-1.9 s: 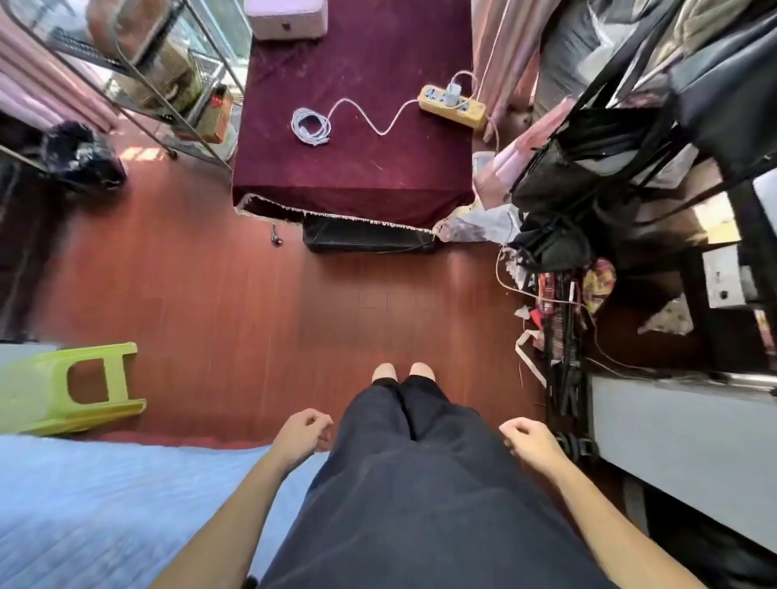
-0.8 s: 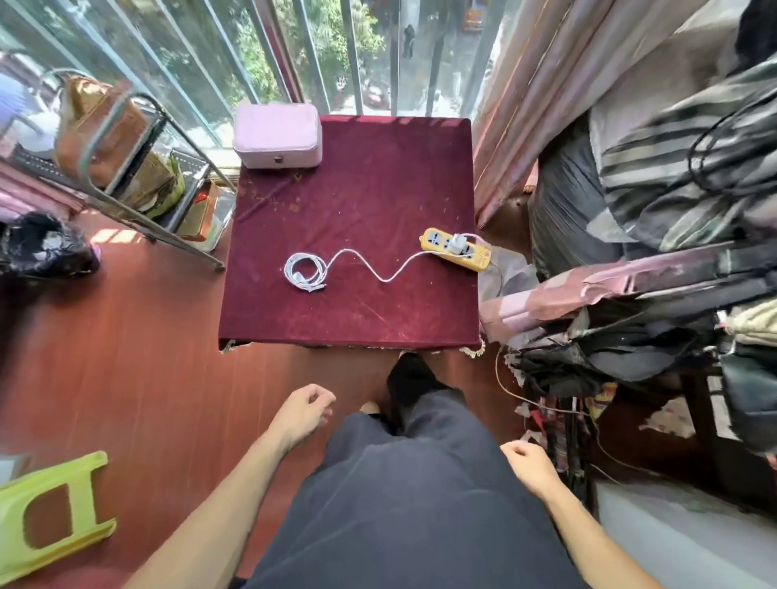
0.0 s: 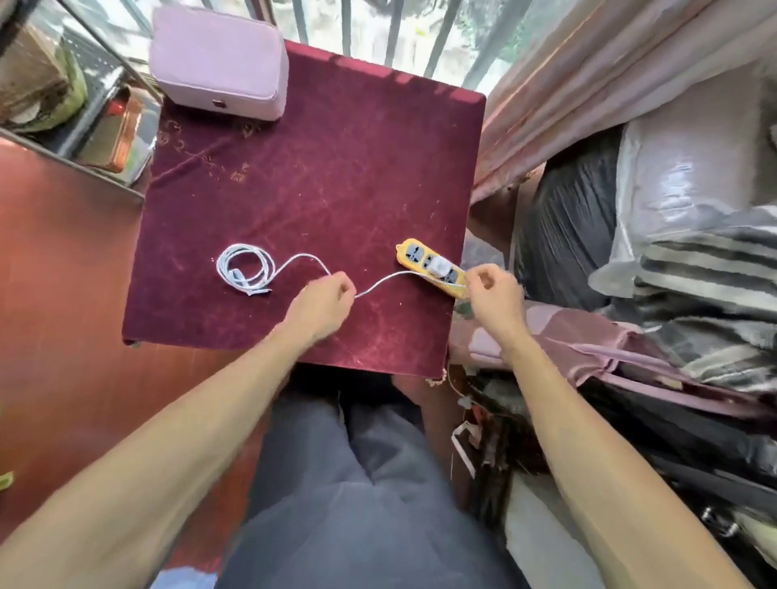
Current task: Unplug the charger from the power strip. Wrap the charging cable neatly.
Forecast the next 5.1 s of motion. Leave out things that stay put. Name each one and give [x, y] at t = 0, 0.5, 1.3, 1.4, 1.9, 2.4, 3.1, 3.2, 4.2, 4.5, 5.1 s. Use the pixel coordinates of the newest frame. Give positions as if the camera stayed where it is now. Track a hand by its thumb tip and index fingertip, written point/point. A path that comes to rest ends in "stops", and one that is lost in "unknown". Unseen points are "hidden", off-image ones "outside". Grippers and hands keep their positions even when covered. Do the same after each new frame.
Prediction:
white charger plug: [439, 267] [439, 267] [431, 265] [429, 266] [430, 266] [428, 265] [442, 276] [449, 282] [362, 413] [363, 429] [351, 443]
white charging cable: [263, 268] [263, 268] [263, 268] [263, 268] [263, 268] [263, 268] [263, 268] [263, 268] [246, 298] stops
left hand: [346, 295]/[351, 301] [407, 273]/[407, 239] [419, 273]/[415, 241] [420, 273]/[417, 242] [419, 271]/[419, 240] [420, 272]/[419, 240] [417, 264]/[421, 231] [411, 258]/[410, 234] [376, 408]/[381, 358] [375, 404]/[388, 378] [365, 406]/[379, 392]
right hand: [471, 275]/[464, 284] [445, 243]/[451, 271] [426, 270]/[443, 256] [423, 270]/[443, 257] [425, 269]/[442, 256] [422, 269]/[444, 262] [434, 285]/[456, 284] [435, 287]/[443, 295] [376, 420]/[389, 425] [384, 426]/[381, 447] [391, 426]/[359, 433]

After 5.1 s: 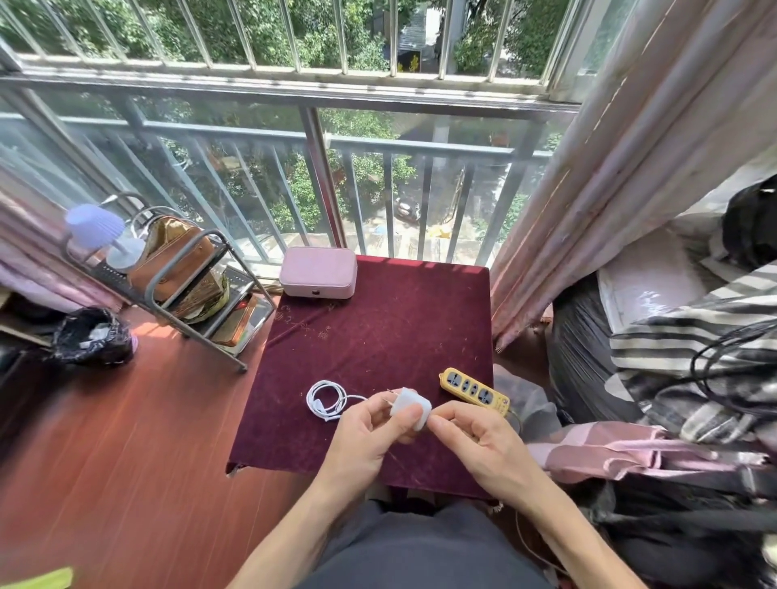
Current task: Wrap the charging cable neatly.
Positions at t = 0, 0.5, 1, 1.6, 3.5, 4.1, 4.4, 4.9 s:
white charger plug: [412, 407] [325, 424] [302, 435] [302, 447] stops
white charging cable: [338, 400] [371, 389] [359, 395] [362, 395] [390, 401] [380, 407] [370, 395] [349, 418]
left hand: [417, 408]/[425, 409] [336, 427]/[326, 427] [310, 437]/[302, 439] [356, 405]/[368, 412] [415, 413]/[470, 359] [406, 409]/[465, 391] [389, 378]/[427, 344] [374, 366]/[403, 358]
right hand: [431, 417]/[416, 431] [432, 419]/[431, 413] [419, 438]/[412, 432] [417, 431]/[397, 422] [390, 381]/[364, 385] [380, 408]/[365, 411] [374, 429]/[376, 442] [344, 521]/[360, 502]

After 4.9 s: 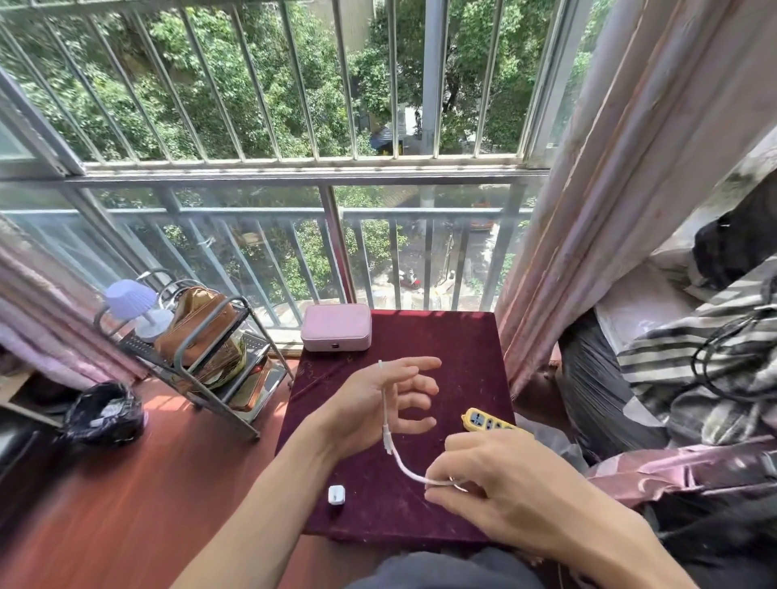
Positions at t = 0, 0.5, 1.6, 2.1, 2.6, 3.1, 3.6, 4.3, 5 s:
white charging cable: [391, 446] [439, 479] [475, 427] [398, 371] [406, 412] [449, 416] [459, 428] [457, 432] [408, 376]
left hand: [423, 375]/[444, 370] [465, 394]/[482, 423] [473, 235]/[499, 254] [412, 302]/[423, 287] [422, 332]/[437, 317] [485, 354]/[498, 407] [462, 331]/[461, 384] [478, 362]/[519, 364] [427, 340]/[445, 292]
right hand: [422, 493]/[428, 488] [426, 393]/[433, 387] [437, 286]/[425, 281] [416, 412]/[407, 395] [434, 424]/[430, 421] [451, 369]/[457, 351] [459, 336]/[444, 334] [448, 340]/[442, 356] [418, 432]/[407, 416]

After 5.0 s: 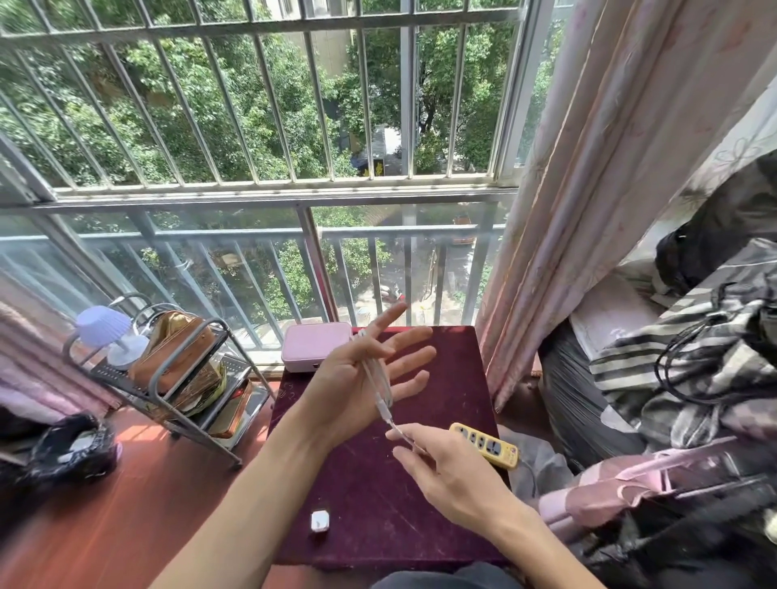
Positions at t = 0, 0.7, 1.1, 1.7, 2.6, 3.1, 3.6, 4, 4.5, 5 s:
white charging cable: [381, 395] [403, 445] [400, 442] [417, 440] [389, 415] [370, 424] [391, 442] [416, 437] [433, 448] [439, 446]
left hand: [397, 358]/[415, 310] [408, 391]/[436, 364] [419, 408]/[450, 399] [422, 357]/[467, 413] [407, 353]/[426, 339] [388, 362]/[410, 345] [424, 389]/[443, 383] [449, 382]/[464, 414] [458, 371]/[474, 426] [456, 346]/[500, 357]
right hand: [393, 451]/[382, 436] [415, 444]/[419, 432] [411, 429]/[410, 424] [421, 365]/[416, 358] [398, 414]/[381, 424] [387, 463]/[406, 469] [414, 439]/[418, 433] [420, 396]/[424, 375] [443, 361]/[436, 356] [443, 371]/[430, 355]

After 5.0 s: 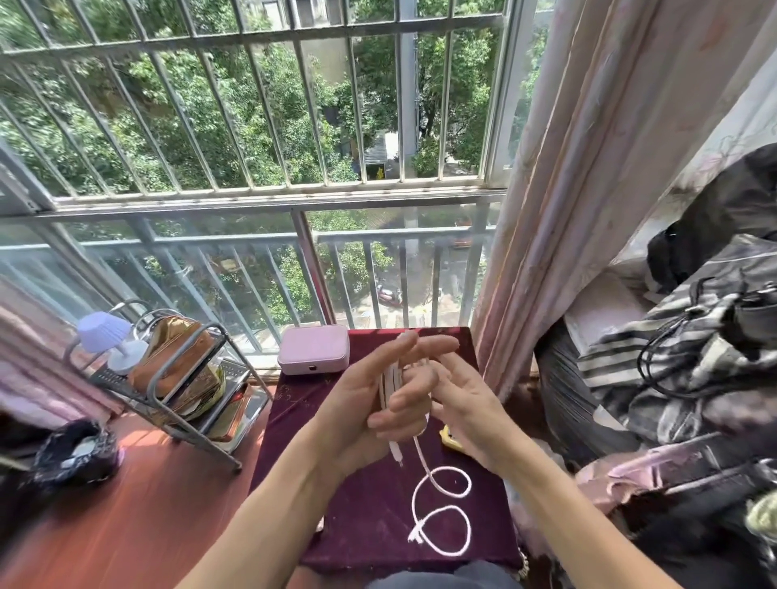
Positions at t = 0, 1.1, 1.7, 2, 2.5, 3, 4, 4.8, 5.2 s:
white charging cable: [410, 437] [413, 409] [407, 400] [405, 394] [395, 393] [377, 401] [409, 395] [383, 385] [352, 363]
left hand: [424, 340]/[466, 350] [453, 385]/[462, 396] [426, 351]/[438, 389] [403, 344]/[392, 369] [394, 341]/[413, 335] [370, 333]/[398, 329] [418, 353]/[458, 404] [378, 310]/[403, 308] [353, 314]/[367, 319]
right hand: [418, 366]/[406, 351] [429, 398]/[420, 391] [423, 348]/[411, 345] [417, 341]/[398, 339] [407, 374]/[385, 362] [386, 426]/[389, 434] [419, 352]/[420, 354] [388, 417]/[373, 421] [395, 418]/[409, 428]

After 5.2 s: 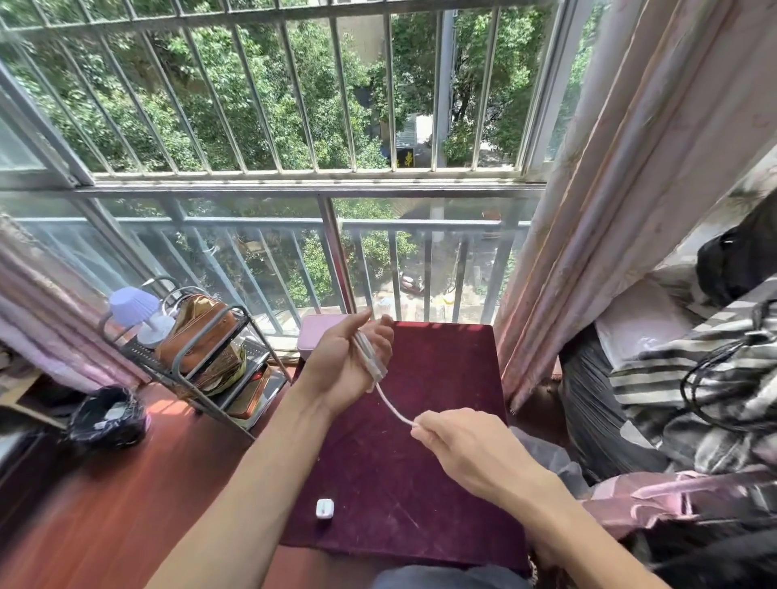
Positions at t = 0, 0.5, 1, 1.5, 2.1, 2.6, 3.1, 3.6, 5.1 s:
white charging cable: [373, 364] [418, 403] [422, 369] [405, 363] [407, 371] [419, 363] [415, 348] [400, 339] [432, 374]
left hand: [377, 314]/[391, 320] [457, 369]/[471, 401] [405, 320]/[436, 352] [384, 315]/[389, 336] [355, 309]/[384, 327] [375, 300]/[398, 326] [379, 306]/[413, 327] [373, 312]/[424, 318] [448, 365]/[444, 380]
right hand: [414, 425]/[427, 436] [425, 408]/[434, 396] [441, 345]/[424, 350] [449, 377]/[437, 375] [422, 391]/[419, 385] [434, 376]/[432, 376] [428, 368]/[426, 356] [427, 359]/[417, 342] [465, 370]/[440, 340]

